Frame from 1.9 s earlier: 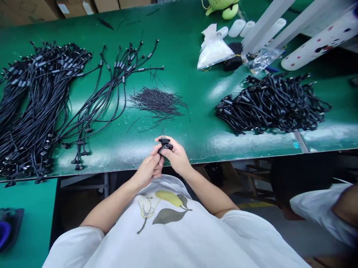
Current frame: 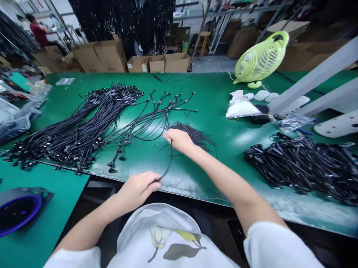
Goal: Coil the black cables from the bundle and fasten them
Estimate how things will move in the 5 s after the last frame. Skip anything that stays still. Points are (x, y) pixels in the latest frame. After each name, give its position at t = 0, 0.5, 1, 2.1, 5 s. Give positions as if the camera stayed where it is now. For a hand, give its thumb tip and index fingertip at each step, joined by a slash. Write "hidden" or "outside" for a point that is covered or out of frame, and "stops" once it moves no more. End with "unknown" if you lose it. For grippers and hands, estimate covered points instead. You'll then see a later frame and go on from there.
black cable: (171, 153) (149, 121) (154, 173) (149, 149) (183, 195)
left hand: (153, 177)/(156, 179) (110, 168)/(110, 175) (146, 166)/(151, 168) (133, 153)/(138, 151) unknown
right hand: (168, 133)/(166, 131) (182, 88)/(187, 89) (171, 173)/(176, 175) (200, 165)/(200, 167) (182, 199)/(183, 200)

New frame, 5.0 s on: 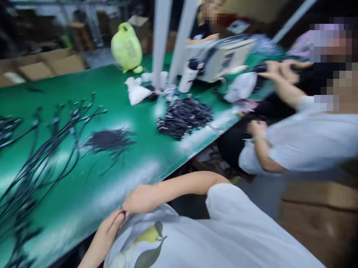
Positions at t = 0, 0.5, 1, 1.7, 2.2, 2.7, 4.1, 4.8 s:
black cable: (123, 213) (101, 207) (98, 197) (105, 188) (100, 187) (95, 187) (95, 194) (103, 188)
black twist tie: hidden hidden (120, 147) hidden hidden hidden (98, 195) hidden
right hand: (123, 218)/(126, 216) (126, 133)/(123, 132) (123, 144)/(123, 145) (109, 203)/(108, 202) (114, 205)/(115, 203) (96, 184)/(97, 187) (96, 188)/(101, 195) (94, 180)/(95, 177)

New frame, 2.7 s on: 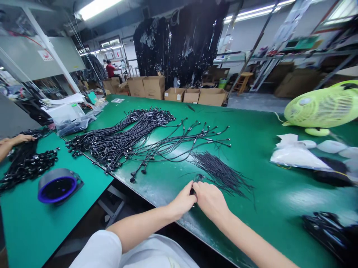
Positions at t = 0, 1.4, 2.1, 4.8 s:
black cable: (195, 191) (200, 197) (212, 203) hidden
left hand: (196, 200)/(199, 182) (204, 207)/(207, 199) (214, 216)/(211, 216) (63, 166)/(59, 166)
right hand: (199, 189)/(195, 192) (206, 195)/(202, 203) (215, 190)/(210, 187) (196, 205)/(188, 191)

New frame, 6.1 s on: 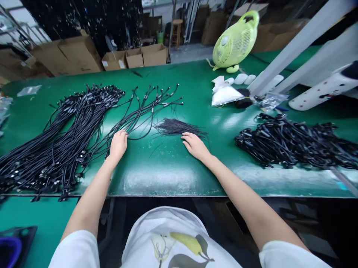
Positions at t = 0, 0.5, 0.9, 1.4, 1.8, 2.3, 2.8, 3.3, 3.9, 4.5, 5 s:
black cable: (137, 119) (144, 114) (150, 131) (173, 147) (140, 147) (168, 167) (170, 173) (175, 175) (172, 192) (172, 203) (178, 183)
left hand: (127, 136)/(129, 135) (114, 147)/(117, 149) (115, 145)/(116, 149) (146, 171)/(153, 176) (119, 152)/(125, 150) (164, 167)/(168, 175) (163, 173)/(169, 180) (177, 185)/(175, 185) (177, 196)/(176, 199) (181, 196)/(182, 205) (177, 189)/(177, 190)
right hand: (184, 143)/(179, 139) (180, 85)/(183, 90) (193, 129)/(198, 128) (188, 140)/(189, 138) (186, 162)/(184, 161) (172, 157)/(170, 158) (174, 159)/(172, 165) (177, 156)/(172, 165) (173, 201)/(177, 188) (179, 194)/(182, 191) (180, 186)/(177, 187)

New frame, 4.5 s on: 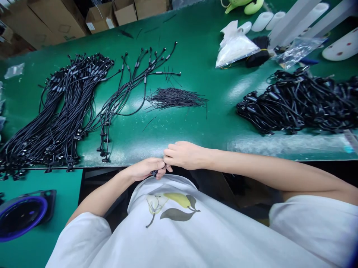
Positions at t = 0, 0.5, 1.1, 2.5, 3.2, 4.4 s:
black cable: (159, 170) (168, 153) (165, 144) (162, 154) (151, 141) (152, 151)
left hand: (167, 163)/(169, 171) (167, 158)/(168, 160) (166, 147)/(166, 154) (164, 152)/(163, 154) (149, 145)/(157, 135) (149, 150)/(156, 144)
right hand: (167, 162)/(171, 160) (169, 156)/(168, 157) (184, 117)/(178, 120) (163, 154)/(162, 151) (155, 140)/(157, 147) (160, 150)/(162, 153)

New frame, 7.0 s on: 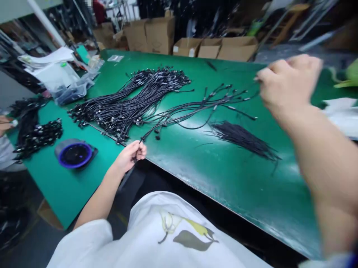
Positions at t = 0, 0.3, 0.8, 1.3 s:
black cable: (196, 110) (185, 144) (190, 140) (199, 133)
left hand: (139, 146)/(139, 150) (168, 141)/(170, 140) (160, 135)/(170, 133) (176, 127)/(184, 121)
right hand: (258, 76)/(245, 91) (214, 170)/(216, 171) (249, 147)/(238, 146) (253, 177)/(244, 171)

